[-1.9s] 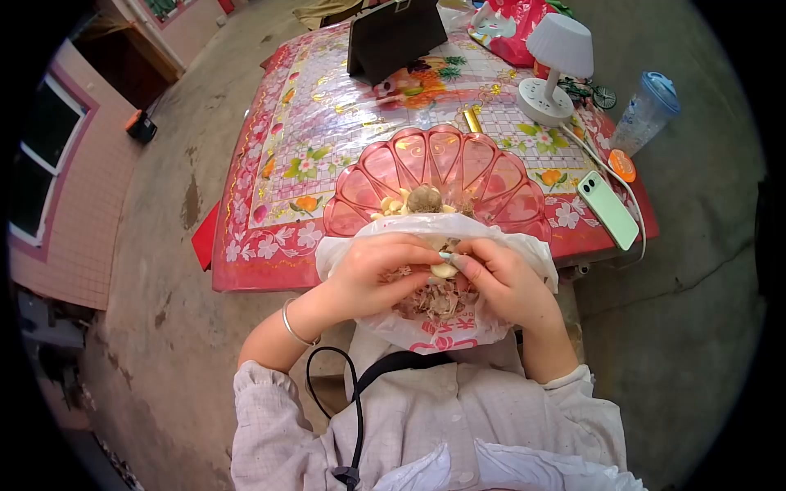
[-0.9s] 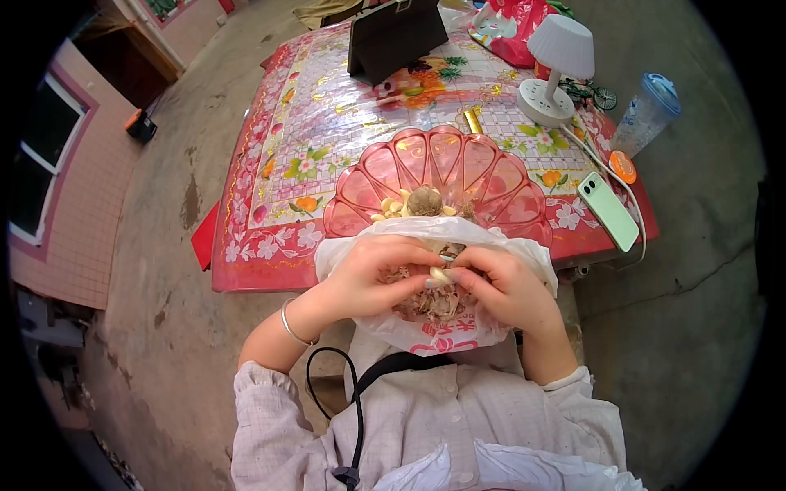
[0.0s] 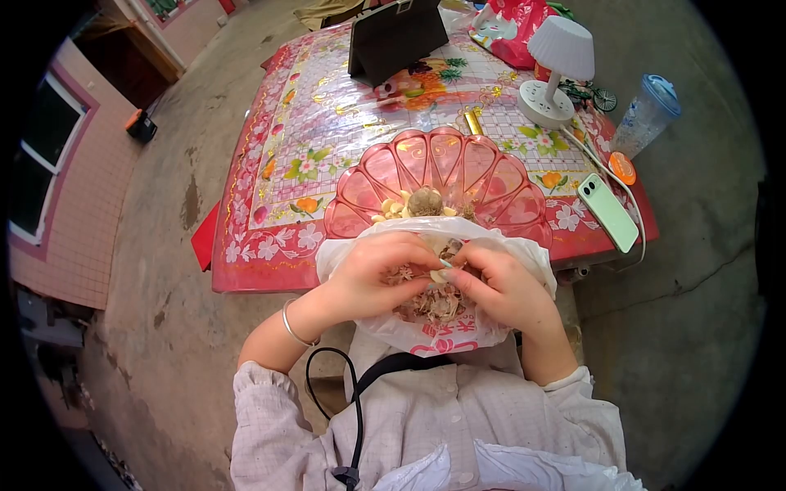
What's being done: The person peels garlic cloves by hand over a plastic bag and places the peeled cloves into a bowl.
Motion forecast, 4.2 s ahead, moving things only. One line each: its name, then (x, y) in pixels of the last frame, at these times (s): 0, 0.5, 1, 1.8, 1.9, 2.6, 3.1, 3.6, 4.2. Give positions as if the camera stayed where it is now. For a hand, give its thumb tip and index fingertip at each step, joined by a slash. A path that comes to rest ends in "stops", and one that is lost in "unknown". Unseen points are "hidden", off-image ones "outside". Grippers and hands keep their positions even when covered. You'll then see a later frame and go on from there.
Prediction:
pale garlic clove: (438, 275) (439, 268) (438, 266) (439, 268) (437, 265) (436, 274) (437, 284) (403, 290) (429, 180)
left hand: (425, 280)/(434, 263) (424, 270)/(422, 244) (419, 267)/(413, 238) (422, 273)/(414, 236) (421, 269)/(410, 233) (419, 275)/(410, 237) (423, 278)/(416, 242) (397, 288)/(391, 244) (449, 284)/(449, 254)
right hand: (450, 277)/(447, 266) (461, 260)/(455, 254) (461, 270)/(446, 275) (459, 272)/(450, 270) (459, 272)/(450, 270) (459, 277)/(457, 275) (450, 294)/(455, 282) (460, 286)/(444, 269) (460, 263)/(449, 247)

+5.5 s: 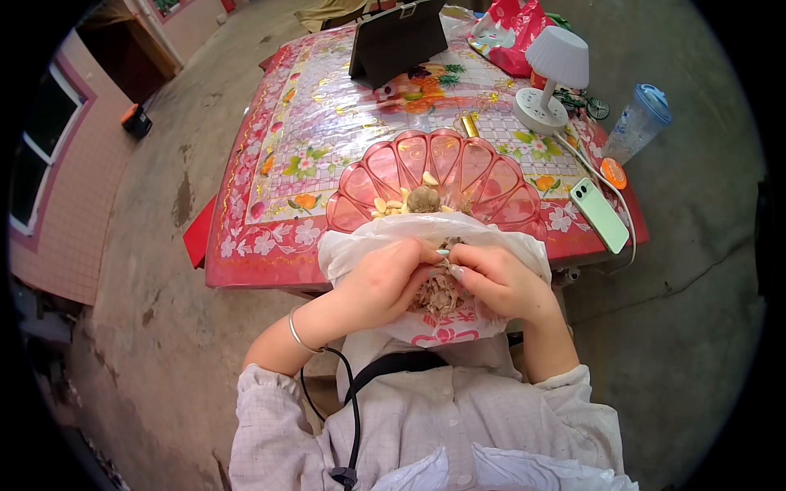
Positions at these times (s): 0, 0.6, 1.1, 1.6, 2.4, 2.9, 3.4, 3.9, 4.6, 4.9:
pale garlic clove: (445, 261) (441, 265) hidden hidden (446, 269) (440, 280) (439, 276) (442, 288) (418, 268) (421, 267)
left hand: (426, 270)/(432, 256) (424, 273)/(429, 260) (410, 245)/(417, 223) (408, 257)/(412, 240) (417, 286)/(427, 263) (431, 289)/(438, 264) (431, 285)/(431, 268) (429, 295)/(435, 273) (415, 278)/(425, 255) (416, 273)/(425, 252)
right hand: (456, 270)/(454, 269) (452, 281)/(462, 277) (469, 296)/(457, 266) (468, 276)/(460, 229) (466, 285)/(455, 273) (456, 292)/(451, 282) (449, 287)/(448, 276) (459, 288)/(448, 282) (458, 280)/(456, 282) (448, 289)/(455, 285)

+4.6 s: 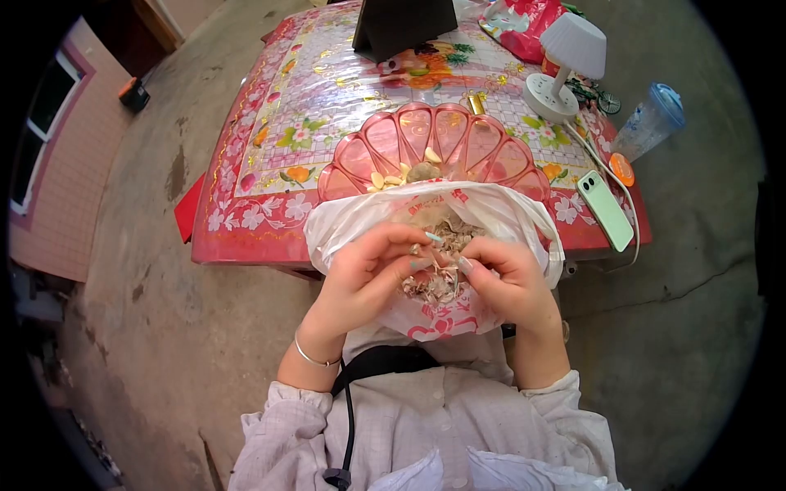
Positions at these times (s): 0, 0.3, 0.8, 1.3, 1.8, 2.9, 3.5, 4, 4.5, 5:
pale garlic clove: (418, 250) (420, 250) (444, 260) (445, 260) (442, 265) (440, 251) (442, 255) (420, 250) (443, 258) (438, 253)
left hand: (413, 262)/(426, 237) (414, 256)/(426, 232) (432, 267)/(439, 248) (430, 267)/(439, 246) (431, 270)/(436, 250) (427, 258)/(426, 245) (429, 264)/(428, 248) (410, 255)/(417, 232) (425, 266)/(441, 247) (423, 261)/(432, 242)
right hand: (461, 267)/(459, 268) (450, 276)/(456, 272) (453, 268)/(451, 261) (459, 260)/(457, 261) (449, 270)/(451, 266) (455, 260)/(456, 246) (458, 260)/(460, 244) (456, 252)/(454, 239) (441, 262)/(438, 253) (459, 240)/(453, 243)

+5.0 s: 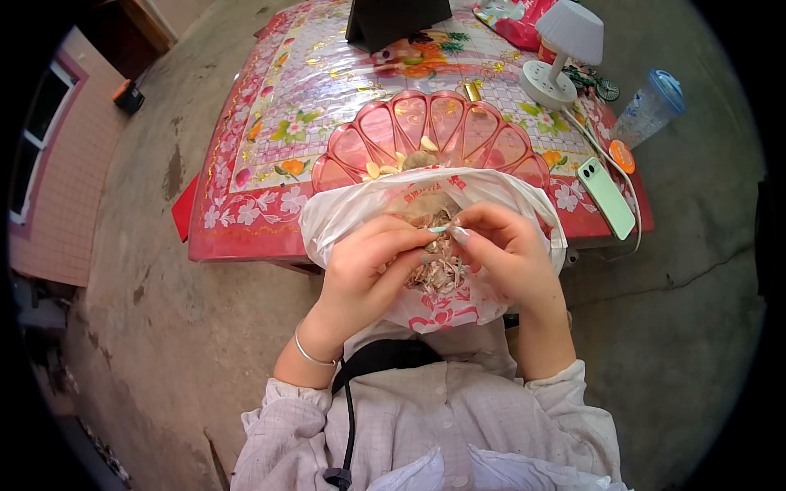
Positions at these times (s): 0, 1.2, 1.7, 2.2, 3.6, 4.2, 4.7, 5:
pale garlic clove: (436, 243) (409, 238) (429, 236) (427, 250) (413, 236) (417, 245) (426, 250) (419, 249)
left hand: (420, 251)/(429, 232) (406, 248)/(401, 225) (418, 244)/(417, 232) (416, 236)/(420, 233) (409, 221)/(412, 224) (414, 224)/(398, 234) (422, 230)/(403, 242) (409, 229)/(406, 233)
right hand: (457, 228)/(451, 232) (456, 241)/(452, 250) (441, 248)/(438, 239) (443, 260)/(442, 253) (430, 262)/(439, 255) (435, 260)/(429, 233) (440, 254)/(440, 241) (453, 239)/(451, 229)

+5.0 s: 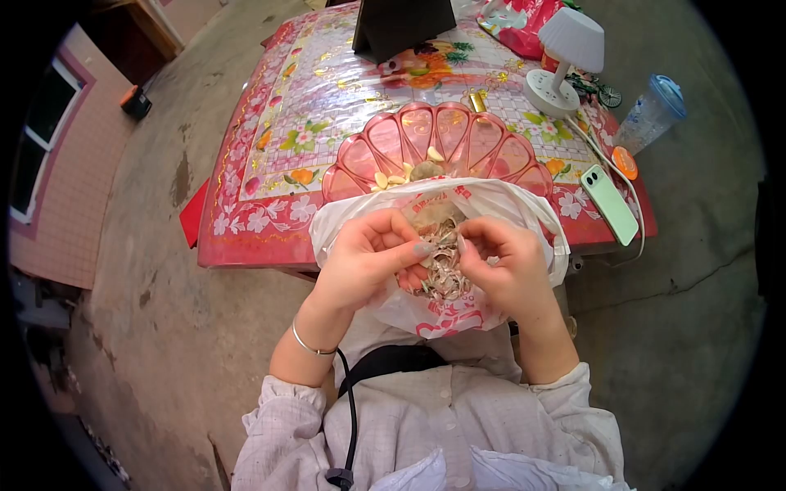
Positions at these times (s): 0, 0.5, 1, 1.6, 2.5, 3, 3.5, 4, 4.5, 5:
pale garlic clove: (426, 257) (423, 246) (434, 256) (439, 259) (436, 254) (427, 246) (438, 254) (445, 258) (451, 252) (444, 258)
left hand: (417, 237)/(414, 241) (413, 229)/(413, 232) (432, 241)/(424, 241) (434, 241)/(437, 246) (428, 234)/(433, 247) (417, 223)/(417, 243) (428, 243)/(431, 252) (432, 256)/(443, 252) (434, 260)/(448, 253) (437, 255)/(443, 259)
right hand: (459, 246)/(457, 237) (446, 263)/(441, 249) (450, 267)/(443, 260) (455, 269)/(448, 263) (463, 276)/(457, 279) (448, 248)/(449, 242) (447, 260)/(448, 238) (453, 262)/(455, 245) (457, 259)/(455, 240) (451, 268)/(453, 243)

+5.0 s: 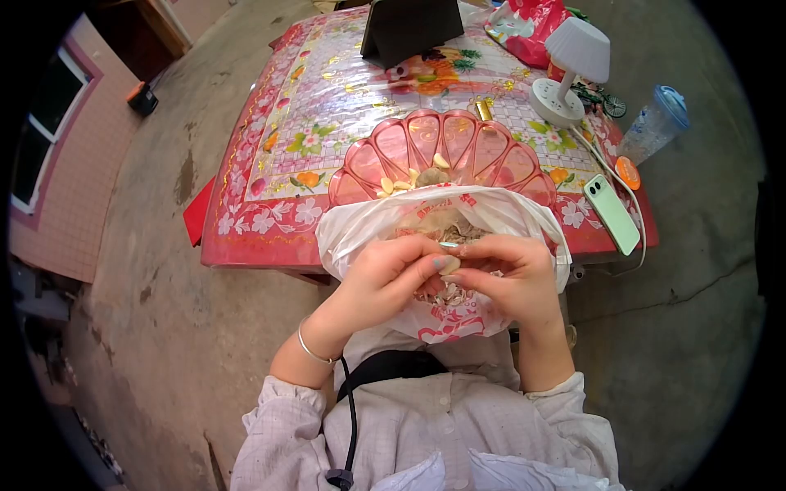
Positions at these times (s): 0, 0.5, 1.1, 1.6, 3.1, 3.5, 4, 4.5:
pale garlic clove: (448, 264) (450, 271) (451, 262) (457, 256) (459, 260) (456, 265) (452, 265) (464, 260)
left hand: (442, 261)/(447, 265) (434, 274)/(440, 269) (435, 265)/(439, 256) (435, 265)/(436, 251) (430, 273)/(443, 258) (432, 271)/(435, 262) stops
right hand: (455, 274)/(457, 250) (455, 276)/(456, 253) (460, 267)/(454, 242) (456, 264)/(457, 242) (469, 257)/(459, 242) (468, 258)/(455, 245) (463, 270)/(446, 247) (461, 274)/(458, 227)

